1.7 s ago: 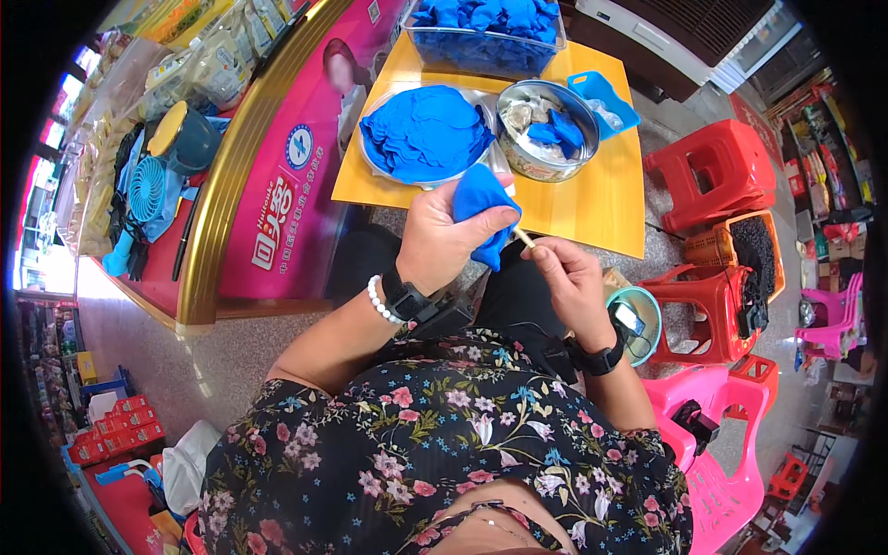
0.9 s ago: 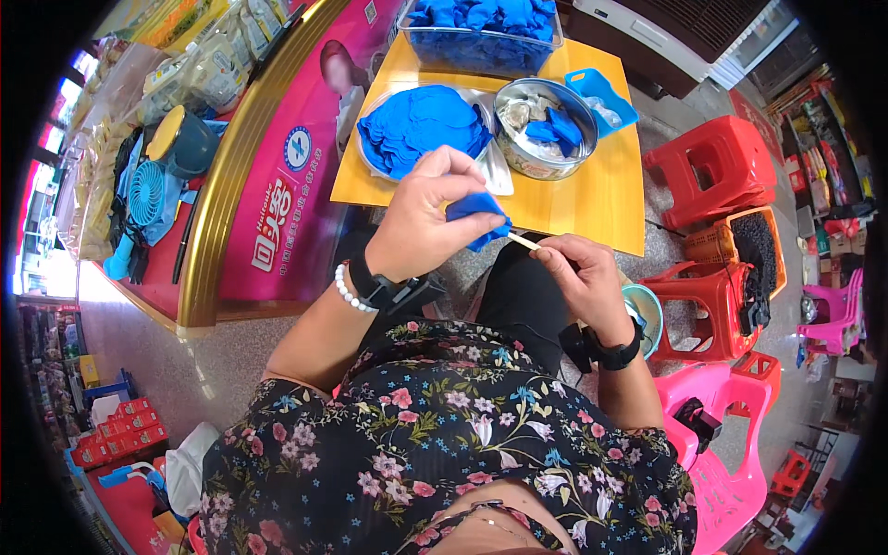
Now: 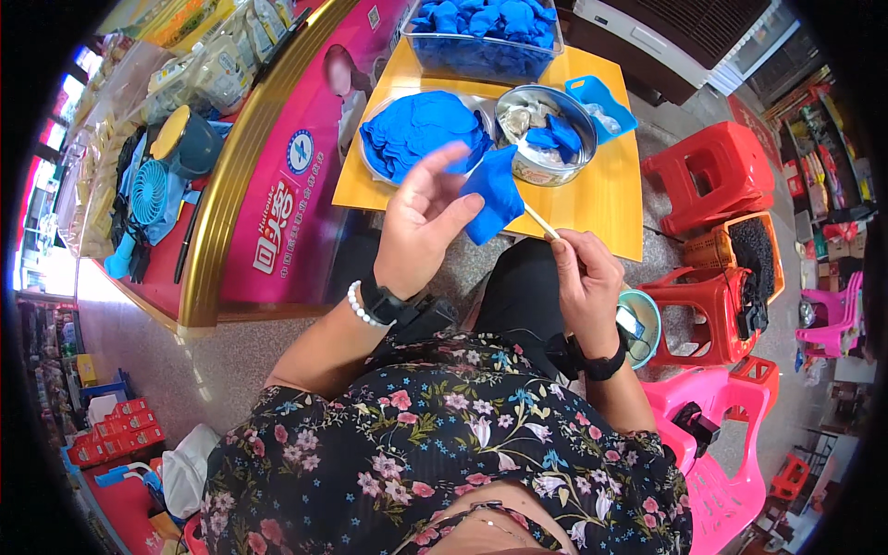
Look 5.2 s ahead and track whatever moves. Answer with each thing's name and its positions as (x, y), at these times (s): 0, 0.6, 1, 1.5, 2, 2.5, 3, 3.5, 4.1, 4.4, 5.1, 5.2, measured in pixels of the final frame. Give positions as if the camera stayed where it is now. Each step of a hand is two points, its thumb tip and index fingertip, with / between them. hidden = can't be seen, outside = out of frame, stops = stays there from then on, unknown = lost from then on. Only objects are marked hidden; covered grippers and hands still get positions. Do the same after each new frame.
wooden stick: (529, 211) (521, 224) (523, 233) (535, 237) (532, 244) (525, 245) (526, 243) (526, 241) (526, 227) (528, 231) (531, 239) (531, 240)
blue fabric piece: (494, 194) (487, 208) (488, 213) (506, 210) (501, 217) (487, 232) (499, 226) (492, 220) (491, 208) (513, 212) (502, 215) (519, 220)
left hand: (485, 209)/(476, 169) (488, 202)/(479, 190) (479, 203)/(476, 198) (494, 218)/(483, 214) (494, 205)/(488, 200) (495, 208)/(495, 194) (513, 207)/(513, 198) (481, 193)/(478, 185) (487, 188)/(487, 175) (511, 206)/(510, 199) (496, 188)/(484, 192) (510, 202)/(494, 206)
right hand: (558, 241)/(559, 236) (546, 248)/(538, 251) (541, 255)/(536, 255) (542, 251)/(528, 258) (539, 254)/(526, 261) (540, 258)/(534, 258) (530, 255)/(518, 259) (536, 254)/(523, 260) (542, 250)/(527, 260) (542, 248)/(524, 258) (541, 253)/(525, 267) (540, 253)/(524, 266)

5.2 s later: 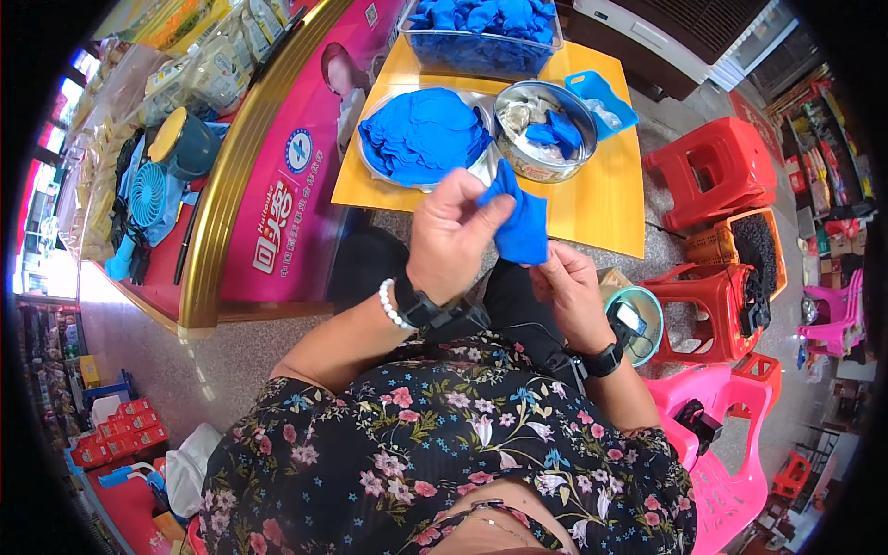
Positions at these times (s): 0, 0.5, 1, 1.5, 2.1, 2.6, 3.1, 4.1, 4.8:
wooden stick: (532, 238) (528, 242) (524, 247) (526, 243) (527, 238) (526, 225) (561, 166) (583, 196) (533, 187)
blue fabric piece: (519, 218) (513, 217) (492, 224) (497, 233) (496, 219) (487, 211) (513, 216) (511, 228) (479, 153)
left hand: (510, 200)/(494, 205) (512, 191)/(503, 192) (507, 197)/(506, 193) (520, 218)/(517, 218) (487, 188)/(487, 188) (473, 181)/(469, 164) (494, 202)/(496, 196) (477, 180)/(512, 201) (470, 176)/(457, 140)
right hand: (541, 251)/(525, 265) (541, 249)/(524, 260) (535, 255)/(523, 265) (531, 257)/(518, 264) (538, 251)/(520, 266) (546, 247)/(533, 252) (537, 237)/(542, 221) (548, 228)/(554, 221) (577, 240)/(573, 227)

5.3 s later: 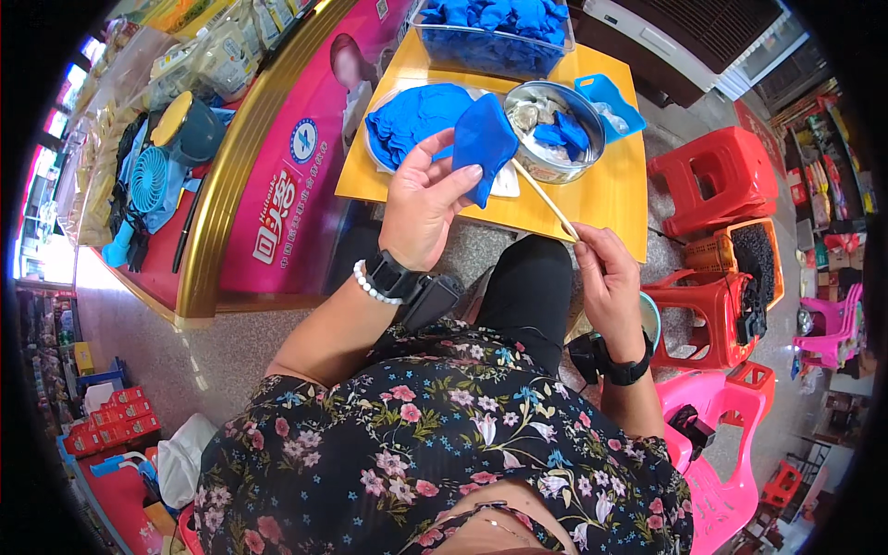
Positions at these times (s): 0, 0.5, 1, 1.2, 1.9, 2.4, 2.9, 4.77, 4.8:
wooden stick: (536, 187) (532, 204) (546, 206) (541, 205) (534, 220) (507, 266) (521, 239) (561, 205) (561, 205)
blue fabric piece: (483, 146) (504, 163) (510, 189) (503, 199) (500, 207) (491, 244) (521, 202) (531, 170) (531, 170)
left hand: (475, 167)/(460, 132) (493, 183)/(479, 142) (510, 205)/(512, 185) (495, 179)/(496, 184) (496, 180)/(503, 179) (522, 219)/(517, 222) (521, 213)/(521, 179) (518, 200)/(522, 198) (518, 200)/(523, 198)
right hand: (581, 245)/(576, 229) (571, 245)/(566, 231) (568, 236)/(564, 225) (562, 239)/(557, 226) (554, 245)/(546, 233) (548, 274)/(541, 266) (543, 263)/(537, 253) (570, 234)/(552, 228) (571, 235)/(552, 228)

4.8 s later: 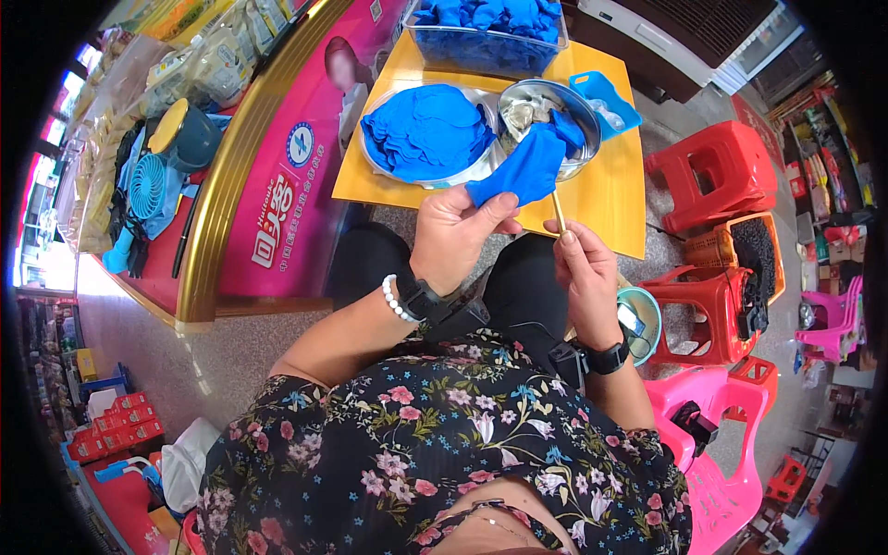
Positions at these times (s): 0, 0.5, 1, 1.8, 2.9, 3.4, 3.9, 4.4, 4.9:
wooden stick: (556, 203) (532, 218) (536, 227) (532, 232) (537, 237) (540, 226) (533, 221) (534, 221) (595, 182)
blue fabric piece: (524, 168) (512, 171) (528, 182) (519, 191) (502, 201) (508, 191) (507, 188) (507, 193) (506, 199)
left hand: (512, 198)/(517, 197) (498, 178)/(500, 170) (508, 189)/(513, 190) (504, 190)/(484, 210) (494, 188)/(491, 179) (487, 168)/(502, 161) (479, 165)/(495, 167) (488, 175)/(499, 180) (490, 174)/(495, 173)
right hand: (567, 232)/(547, 226) (555, 243)/(544, 237) (543, 243)/(526, 236) (539, 242)/(522, 239) (551, 254)/(527, 259) (552, 244)/(532, 247) (547, 241)/(529, 243) (545, 239)/(530, 244) (563, 230)/(565, 219)

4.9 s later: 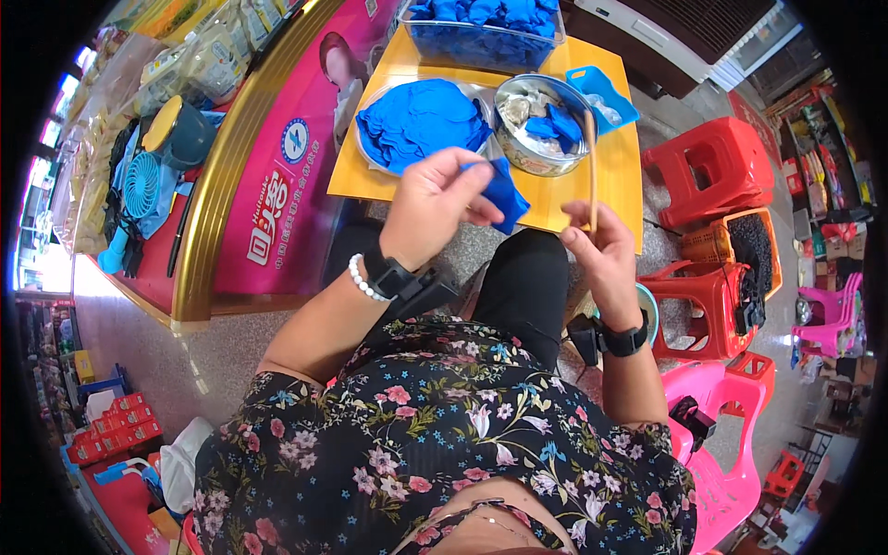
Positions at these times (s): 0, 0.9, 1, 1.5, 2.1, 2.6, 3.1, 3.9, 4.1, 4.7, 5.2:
wooden stick: (592, 178) (557, 174) (585, 168) (593, 154) (580, 178) (566, 192) (567, 197) (581, 188) (584, 192) (585, 190) (587, 197)
blue fabric piece: (502, 194) (508, 196) (537, 169) (551, 130) stops
blue fabric piece: hidden hidden hidden hidden hidden (428, 99) (427, 99) (527, 220) (523, 226) (519, 230) (508, 235)
left hand: (486, 169)/(492, 169) (478, 172)/(478, 180) (459, 168)/(460, 171) (452, 156)/(453, 135) (433, 148)/(425, 140) (434, 128)/(433, 108) (430, 122)/(418, 120) (493, 226)/(505, 225) (492, 230)/(506, 228) (495, 239)/(500, 240) (510, 241)/(518, 237)
right hand: (560, 226)/(562, 214) (536, 197)/(532, 204) (561, 174)/(560, 183) (573, 149)/(567, 148) (557, 189)/(544, 186) (543, 204)/(531, 203) (543, 211)/(533, 209) (537, 206)/(527, 209) (535, 206)/(526, 206) (534, 212)/(533, 227) (526, 225)/(531, 241)

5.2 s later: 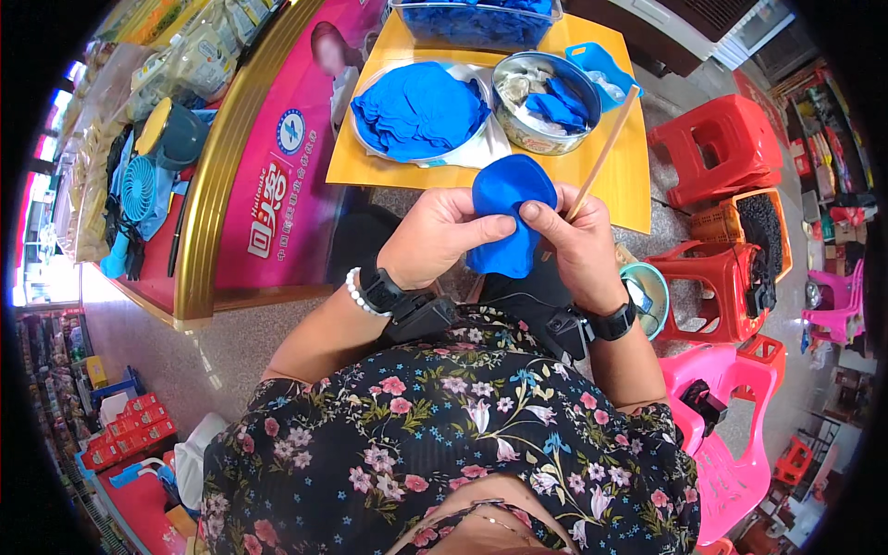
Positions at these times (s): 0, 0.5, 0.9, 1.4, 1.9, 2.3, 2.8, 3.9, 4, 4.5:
wooden stick: (591, 173) (577, 176) (599, 179) (600, 171) (578, 168) (571, 171) (555, 176) (578, 163) stops
blue fabric piece: (509, 215) (501, 199) (521, 213) (543, 223) (524, 233) (501, 230) (483, 211) (515, 211) (516, 209) (512, 197)
left hand: (511, 222)/(520, 217) (502, 204)/(515, 199) (477, 197)/(492, 199) (489, 217)/(510, 199) (520, 262)/(530, 199) (510, 223)/(517, 191) (501, 196)/(507, 193) (512, 222)/(514, 229) (514, 223)/(514, 228) (509, 218)/(478, 225)
right hand: (527, 204)/(533, 221) (524, 220)/(521, 230) (552, 194)/(559, 220) (548, 209)/(544, 210) (524, 222)/(546, 228) (516, 221)/(533, 221) (510, 225)/(509, 218) (536, 193)/(536, 214) (534, 194)/(533, 213) (515, 213)/(538, 200)

